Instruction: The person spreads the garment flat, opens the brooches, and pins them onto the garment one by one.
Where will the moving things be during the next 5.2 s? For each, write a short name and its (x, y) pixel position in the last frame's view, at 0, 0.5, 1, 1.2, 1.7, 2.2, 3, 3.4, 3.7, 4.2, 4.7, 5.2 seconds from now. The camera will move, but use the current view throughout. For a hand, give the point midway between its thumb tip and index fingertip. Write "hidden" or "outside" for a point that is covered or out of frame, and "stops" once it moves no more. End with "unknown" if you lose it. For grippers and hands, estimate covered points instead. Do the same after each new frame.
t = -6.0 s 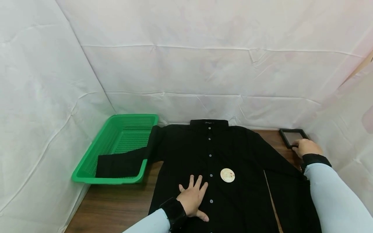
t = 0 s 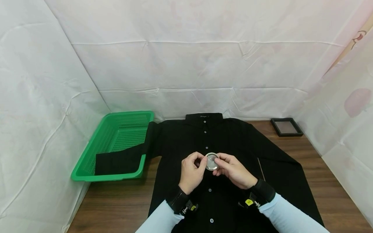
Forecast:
round cream pin brooch: (212, 161) (213, 161) (214, 162) (214, 162) (214, 162) (212, 161) (218, 161) (218, 163) (219, 165) (220, 158) (217, 137) (221, 127)
left hand: (206, 160) (207, 162) (209, 163) (209, 163) (209, 164) (208, 163) (220, 169) (220, 170) (224, 165) (225, 157) (221, 138) (223, 127)
right hand: (213, 162) (214, 160) (213, 161) (213, 161) (213, 160) (215, 159) (219, 155) (218, 156) (219, 156) (223, 148) (232, 136) (229, 136)

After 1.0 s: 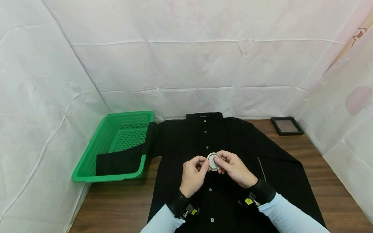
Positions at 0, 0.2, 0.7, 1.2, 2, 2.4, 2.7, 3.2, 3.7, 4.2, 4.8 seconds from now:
round cream pin brooch: (214, 161) (214, 161) (214, 161) (212, 160) (218, 160) (218, 162) (219, 164) (220, 158) (217, 137) (221, 127) (221, 122)
left hand: (208, 163) (209, 163) (209, 163) (208, 162) (220, 169) (220, 169) (224, 164) (225, 157) (221, 137) (223, 127) (224, 120)
right hand: (213, 160) (213, 160) (213, 160) (215, 158) (219, 155) (218, 155) (219, 155) (223, 147) (232, 135) (229, 135) (228, 132)

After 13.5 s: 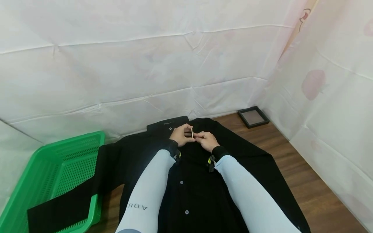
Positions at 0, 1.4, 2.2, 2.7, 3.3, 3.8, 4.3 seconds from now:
left hand: (193, 134) (189, 150) unknown
right hand: (193, 136) (202, 135) (196, 138) (202, 138) (208, 143) (212, 143) (212, 142)

